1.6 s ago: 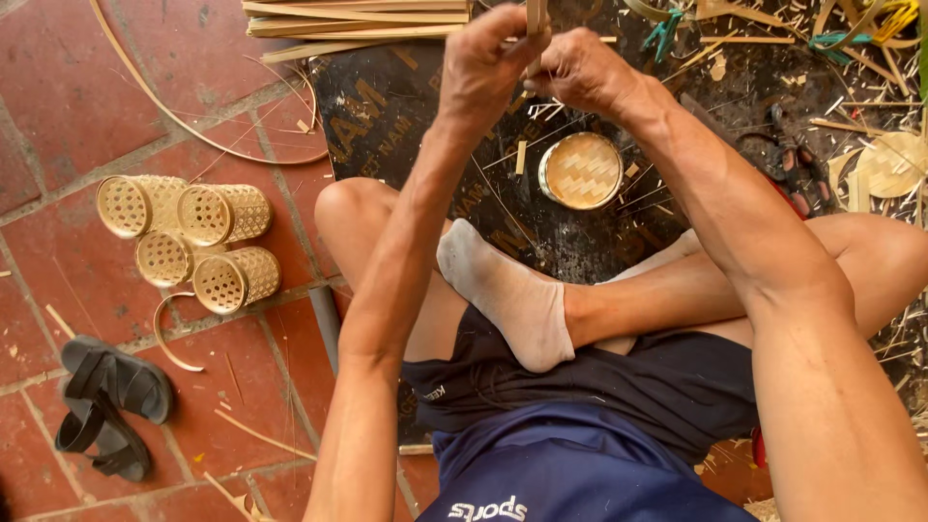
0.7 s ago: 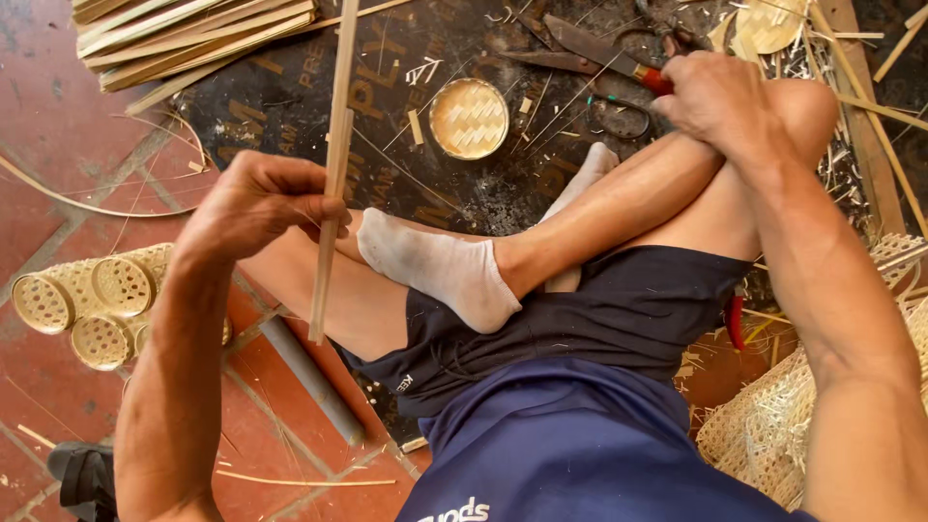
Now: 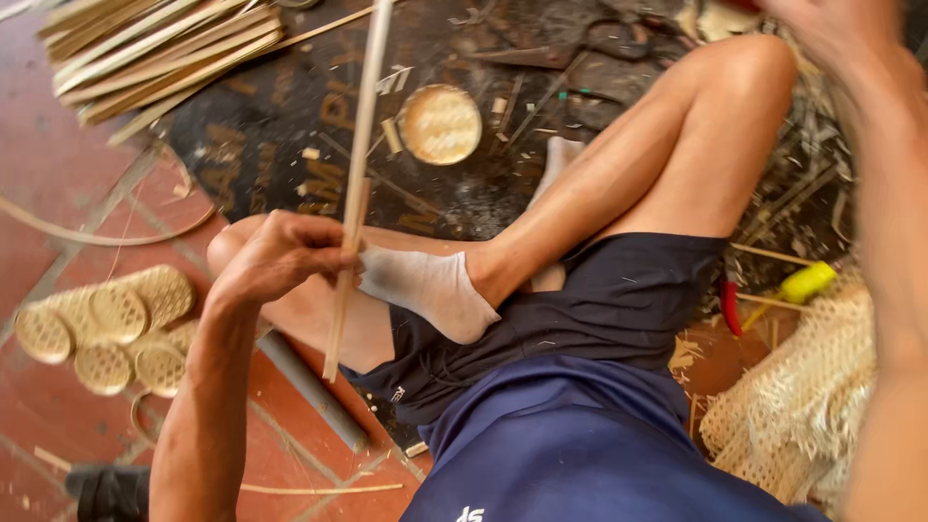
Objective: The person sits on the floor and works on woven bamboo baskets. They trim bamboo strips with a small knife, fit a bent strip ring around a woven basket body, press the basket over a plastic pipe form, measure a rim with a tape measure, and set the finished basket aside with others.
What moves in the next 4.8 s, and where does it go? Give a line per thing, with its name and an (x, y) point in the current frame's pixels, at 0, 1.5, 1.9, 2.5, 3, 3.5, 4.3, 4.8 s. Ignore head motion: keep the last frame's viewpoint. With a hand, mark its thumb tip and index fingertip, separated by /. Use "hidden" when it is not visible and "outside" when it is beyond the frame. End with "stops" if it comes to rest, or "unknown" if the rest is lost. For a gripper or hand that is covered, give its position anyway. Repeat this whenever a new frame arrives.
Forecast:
red-handled pruning shears: (729, 304) (489, 266) (432, 274) (440, 274) (422, 214) (515, 126) (355, 116) (391, 176)
pale bamboo strip: (361, 160) (429, 190) (394, 220) (411, 228) (409, 333) (346, 289) (251, 221) (251, 221)
short bamboo strip: (345, 283) (344, 362) (336, 373) (340, 364) (395, 338) (461, 260) (358, 196) (399, 185)
bamboo strip offcut: hidden hidden hidden hidden (404, 158) (404, 158) (365, 144) (426, 121)
left hand: (352, 254)/(359, 253) (354, 345)/(367, 340) (348, 348)/(360, 346) (359, 338)/(365, 341) (403, 316)/(413, 315) unknown

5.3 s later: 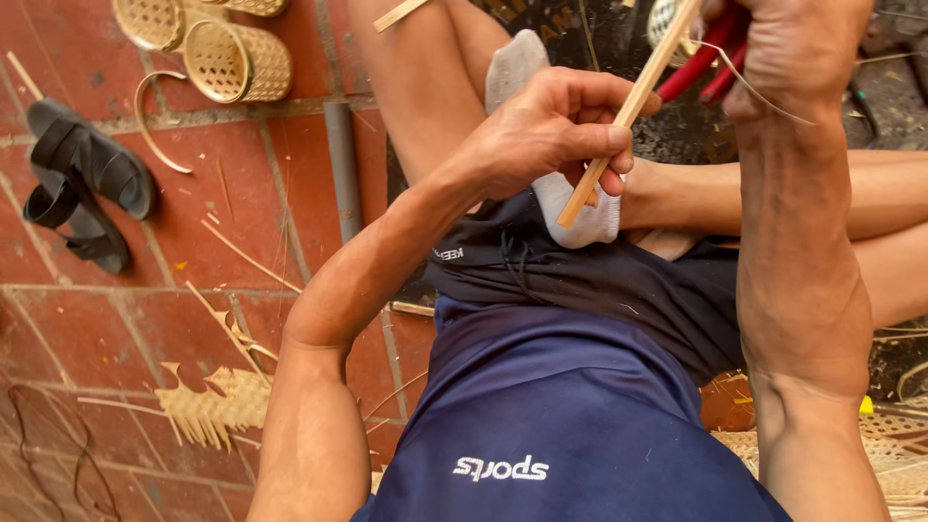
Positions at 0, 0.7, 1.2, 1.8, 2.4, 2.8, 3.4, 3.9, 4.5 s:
red-handled pruning shears: (774, 146) (762, 188) (712, 214) (779, 277) stops
pale bamboo strip: (402, 13) (402, 13) (402, 13) (402, 13) outside outside outside outside outside
short bamboo strip: (626, 119) (538, 166) (540, 164) (606, 163) outside outside outside outside outside
bamboo strip offcut: (660, 58) (748, 58) outside outside outside outside outside outside hidden
left hand: (621, 126)/(648, 109) (516, 182)/(525, 191) (508, 181)/(519, 187) (586, 179)/(591, 179) outside outside outside outside outside

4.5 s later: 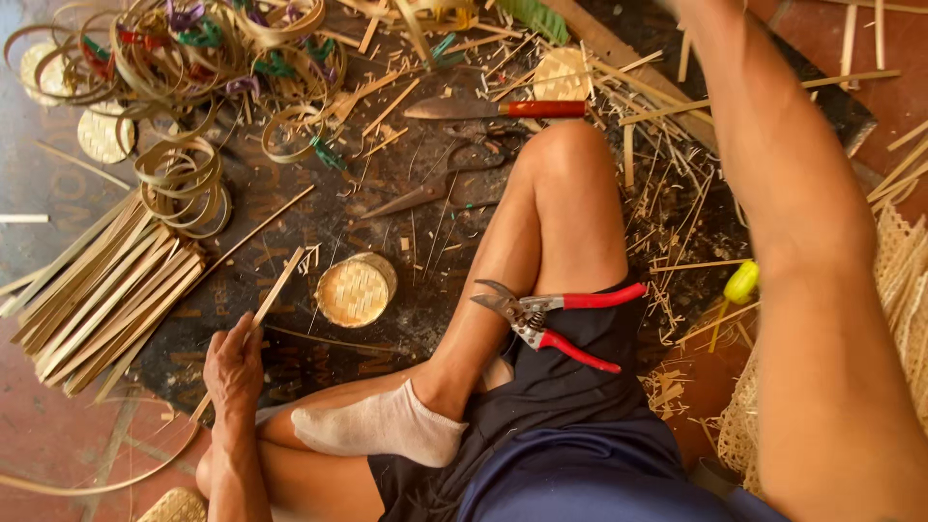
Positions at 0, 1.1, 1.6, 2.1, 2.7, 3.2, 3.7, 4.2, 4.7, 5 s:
knife with red handle: (496, 109) (496, 109) (496, 109) (496, 109) (496, 109) (481, 70) (475, 239) (410, 432) (414, 437) (433, 433)
pale bamboo strip: (254, 326) (229, 321) (352, 395) (355, 364) (299, 489) (260, 495) outside (197, 480) (209, 474) (232, 478)
left hand: (257, 331)/(247, 316) (230, 329)/(228, 318) (376, 382)/(373, 374) (345, 442)/(328, 438) (366, 450)/(351, 435) (366, 428)/(334, 416) (324, 437)/(285, 431) (346, 433)/(315, 425) (354, 430)/(323, 426) (366, 436)/(344, 427)
right hand: (599, 59)/(613, 21) (671, 246)/(672, 235) (484, 330)/(469, 313) (457, 245)/(456, 254) (400, 418)/(399, 406) (485, 80)/(483, 69) (419, 213)/(421, 193) (425, 440)/(401, 406) (436, 457)/(409, 418) (459, 445)/(423, 413)

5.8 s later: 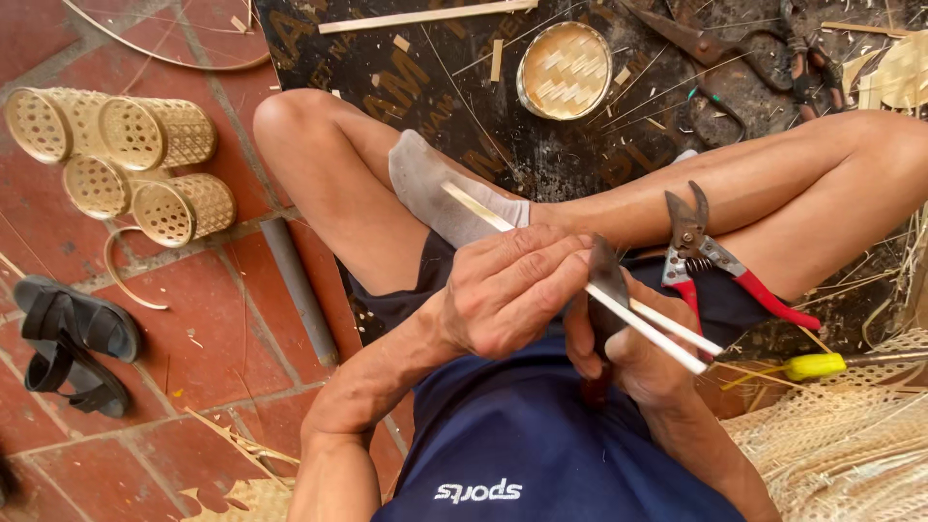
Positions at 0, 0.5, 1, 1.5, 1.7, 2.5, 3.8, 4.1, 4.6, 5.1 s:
knife with red handle: (603, 312) (589, 288) (594, 264) outside (854, 40) stops
gray plastic pipe: (300, 291) (300, 291) (300, 291) (300, 291) (300, 291) (282, 246) (496, 173) (561, 229) (554, 156) (563, 236)
pale bamboo strip: (580, 283) (728, 371) (250, 288) (422, 35) (408, 52) (572, 151) (518, 202) (544, 258) (544, 177) (549, 249)
thin bamboo sliver: hidden (762, 356) (219, 268) (451, 36) (459, 52) stops
left hand: (564, 271)/(579, 239) (552, 229)/(566, 208) (443, 193)/(419, 189) outside/(405, 5) outside/(394, 3) (310, 245)/(297, 235) (473, 163)/(521, 186) (502, 230)/(560, 266) (538, 197)/(530, 145) (533, 217)/(576, 255)
right hand: (642, 357)/(596, 311) (618, 315)/(576, 255) (553, 202)/(544, 150) (719, 26)/outside (669, 13)/outside (669, 119)/(653, 135) (544, 291)/(556, 250) (608, 180)/(595, 190) (563, 186)/(581, 157) (561, 236)/(581, 165)

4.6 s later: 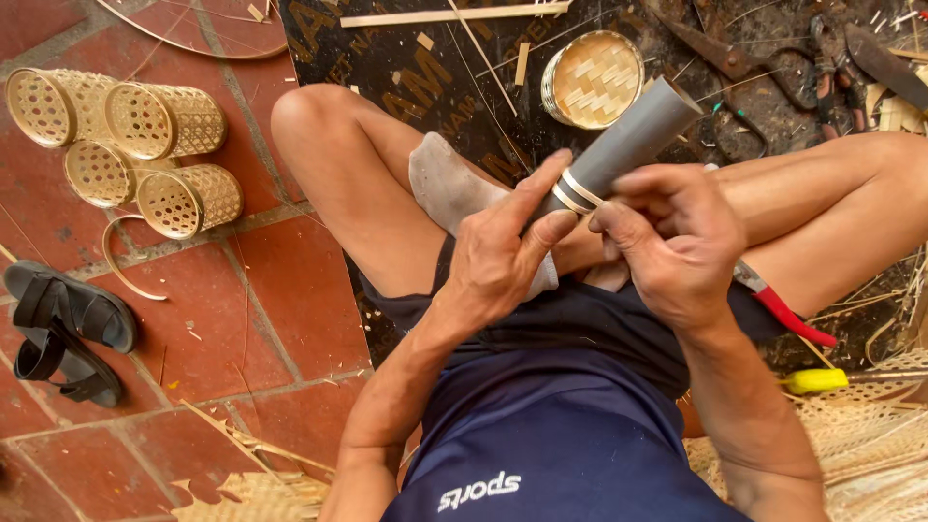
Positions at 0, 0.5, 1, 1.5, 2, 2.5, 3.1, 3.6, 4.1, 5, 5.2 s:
gray plastic pipe: (594, 174) (596, 254) (530, 222) (309, 290) (313, 282) stops
pale bamboo strip: (577, 193) (578, 265) (521, 191) (557, 160) (599, 127) (607, 37) (607, 38) (606, 41) (600, 50) (592, 55) (591, 58)
left hand: (570, 213)/(564, 159) (561, 231)/(602, 271) (508, 281)/(494, 223) (318, 287)/(296, 288) (558, 202)/(581, 181) (578, 136)/(593, 107) (579, 147)/(591, 109) (584, 139)/(592, 109) (573, 143)/(583, 126) (563, 146)/(562, 135) (563, 147)/(563, 134)
right hand: (597, 203)/(617, 174) (596, 255)/(618, 183) (585, 191)/(587, 164) (615, 172)/(619, 158) (654, 224)/(634, 208) (623, 150)/(613, 134) (616, 144)/(610, 130) (614, 146)/(605, 133) (615, 153)/(604, 135) (602, 132)/(597, 130) (602, 140)/(610, 139)

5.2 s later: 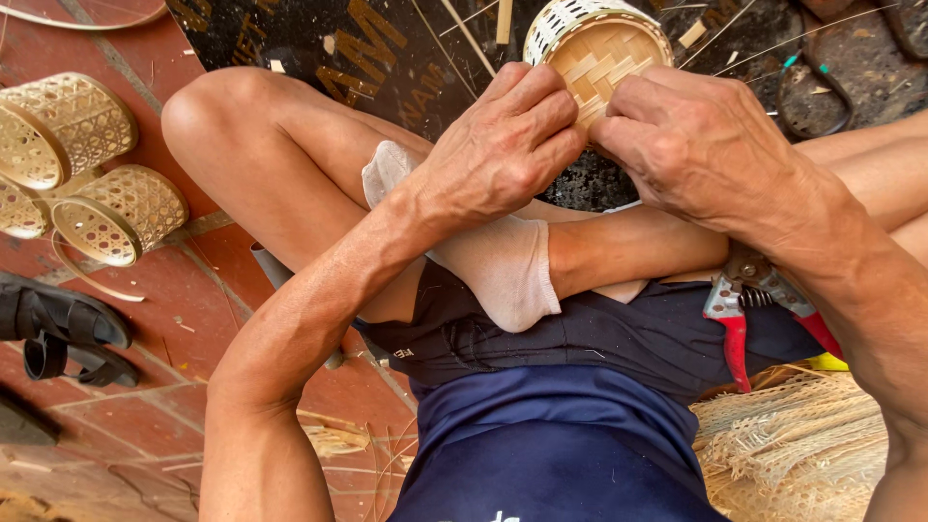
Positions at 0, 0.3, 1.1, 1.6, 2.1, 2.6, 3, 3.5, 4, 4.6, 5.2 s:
woven bamboo basket: (599, 58) (599, 56) (604, 80) (605, 93) (602, 108) (595, 107) (596, 101) (596, 90) stops
pale bamboo strip: (606, 17) (604, 20) (659, 53) (588, 150) (588, 152) (584, 154) (585, 154) (584, 152) (582, 155) (583, 155) (539, 66)
left hand: (562, 157)/(562, 139) (563, 164)/(569, 134) (576, 151)/(565, 144) (567, 159)/(566, 148) (568, 147)/(555, 149) (564, 144)/(571, 135) (562, 151)/(587, 122) (570, 142)/(582, 126) (561, 144)/(593, 124) (563, 149)/(583, 144) (548, 158)/(573, 157)
right hand: (618, 143)/(628, 145) (615, 146)/(626, 145) (607, 144)/(615, 140) (608, 151)/(616, 142) (619, 139)/(622, 143) (623, 131)/(634, 143) (624, 130)/(633, 144) (612, 130)/(630, 143) (610, 139)/(637, 148) (612, 153)/(636, 155) (623, 162)/(619, 158)

